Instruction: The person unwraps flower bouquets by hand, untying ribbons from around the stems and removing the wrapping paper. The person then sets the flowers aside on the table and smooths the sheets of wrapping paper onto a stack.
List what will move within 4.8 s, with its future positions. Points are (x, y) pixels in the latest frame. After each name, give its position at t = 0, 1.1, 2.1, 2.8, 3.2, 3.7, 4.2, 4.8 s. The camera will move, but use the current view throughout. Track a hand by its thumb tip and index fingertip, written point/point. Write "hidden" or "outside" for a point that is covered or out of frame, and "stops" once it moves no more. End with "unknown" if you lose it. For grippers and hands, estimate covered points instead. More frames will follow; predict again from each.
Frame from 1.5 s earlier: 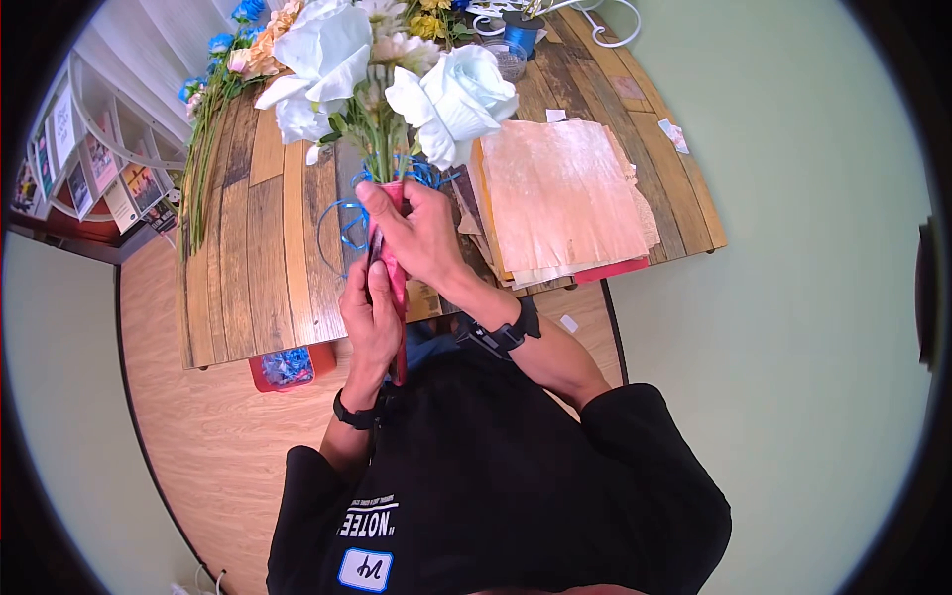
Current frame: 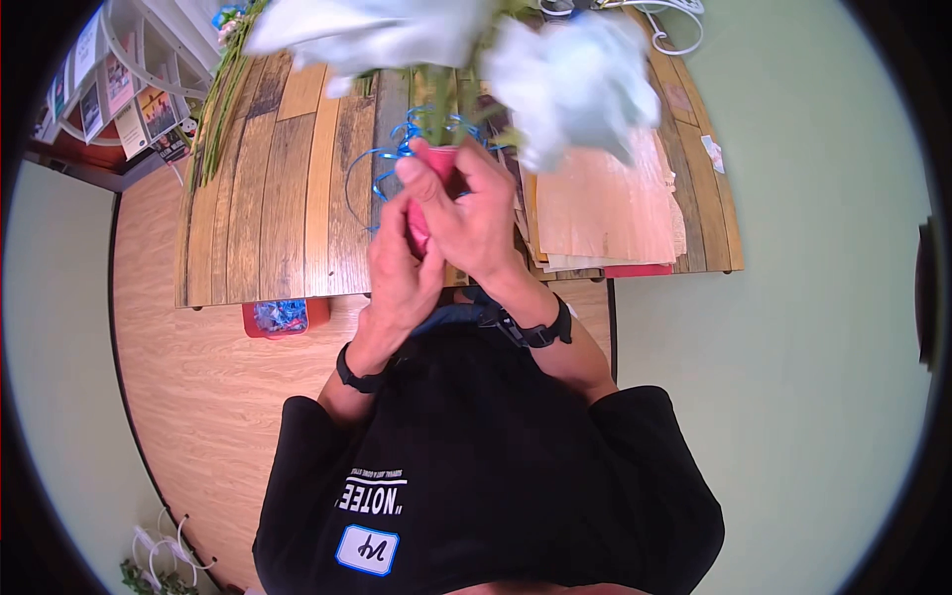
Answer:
bunch of white and pale blue flowers: (454, 62) (419, 56) (520, 60) (407, 50) (375, 50) (461, 59) (485, 59) (513, 53)
pink-red wrapping paper sheet: (427, 208) (438, 242) (435, 170) (429, 193) (396, 240) (387, 240) (399, 238) (404, 216)
left hand: (438, 229)/(420, 191) (401, 199)/(432, 175) (442, 221)/(405, 171) (416, 204)/(413, 181) unknown
right hand: (408, 170)/(424, 155) (421, 174)/(423, 159) (460, 122)/(457, 124) (455, 145)/(449, 129) (381, 257)/(380, 232) (419, 136)/(437, 161) (436, 120)/(443, 136) (430, 115)/(450, 117)

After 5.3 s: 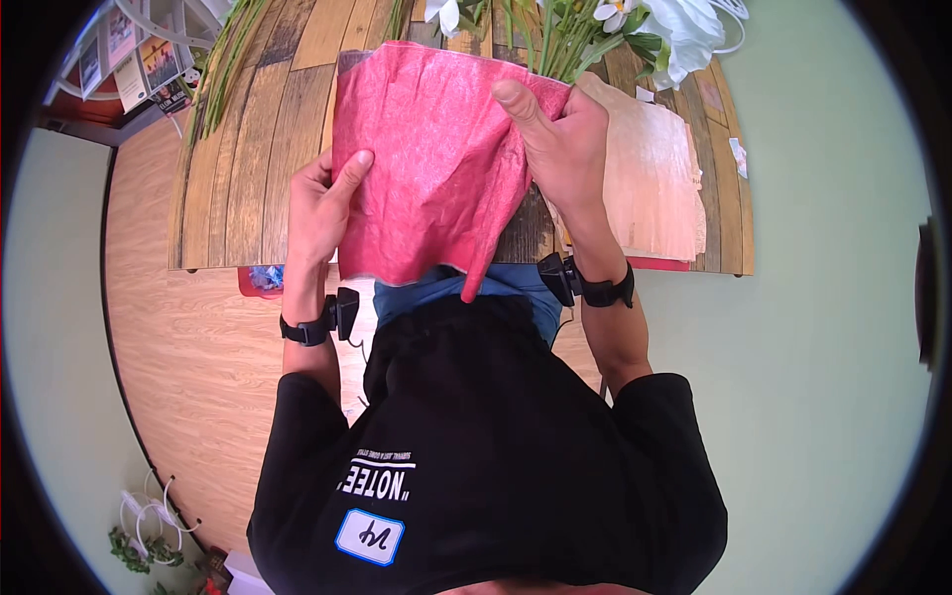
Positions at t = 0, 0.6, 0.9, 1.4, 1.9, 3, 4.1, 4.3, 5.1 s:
bunch of white and pale blue flowers: (583, 33) (573, 22) outside outside outside (418, 18) outside outside outside
pink-red wrapping paper sheet: (428, 167) (452, 118) (431, 128) (435, 141) (338, 146) (401, 183) (368, 179) (357, 185) (315, 219)
left hand: (365, 152)/(374, 152) (481, 163)/(461, 113) (441, 144)/(429, 118) (404, 142)/(427, 101) (394, 98)/(458, 107) (416, 116)/(473, 103) (405, 133)/(462, 101) (384, 115)/(442, 68) (327, 169)/(369, 148)
right hand: (492, 83)/(505, 99) (451, 50)/(476, 79) (481, 64)/(506, 51) (505, 90)/(499, 63) (337, 280)/(329, 223) (485, 212)/(494, 198) (454, 179)/(457, 158) (434, 171)/(440, 133) outside

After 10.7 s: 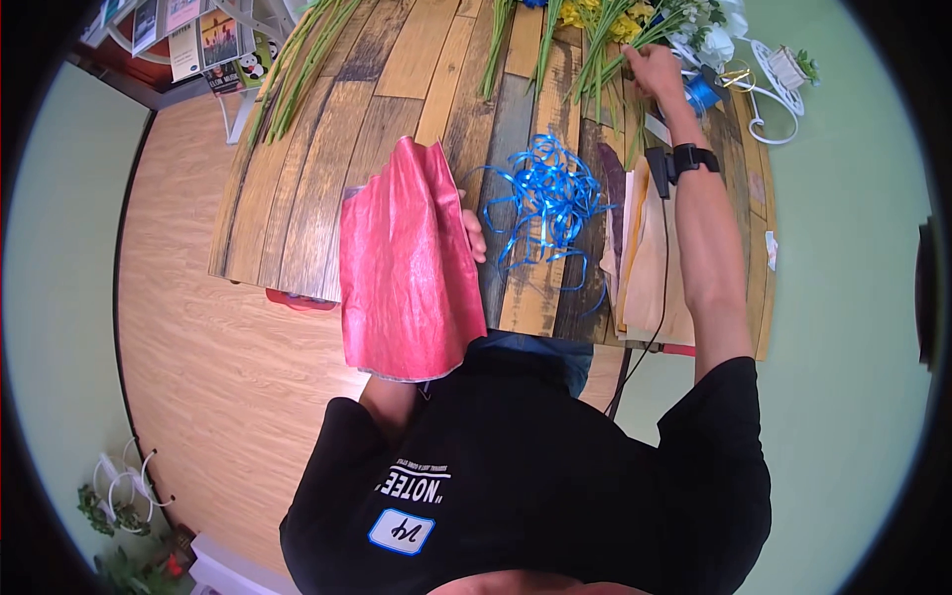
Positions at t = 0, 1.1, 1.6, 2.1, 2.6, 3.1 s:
bunch of white and pale blue flowers: (662, 27) (633, 62) stops
pink-red wrapping paper sheet: (409, 268) (505, 236) (630, 218) (698, 275) (690, 270) (700, 271)
left hand: (408, 206)/(460, 192) (437, 258)/(428, 228) (507, 226)/(488, 175) (650, 257)/(645, 257) (646, 277)/(627, 250) (664, 287)/(667, 246)
right hand: (622, 50)/(637, 63) (621, 220)/(615, 195) (753, 219)/(743, 195) (745, 274)/(739, 267) (724, 284)/(733, 270) (720, 288)/(744, 265)

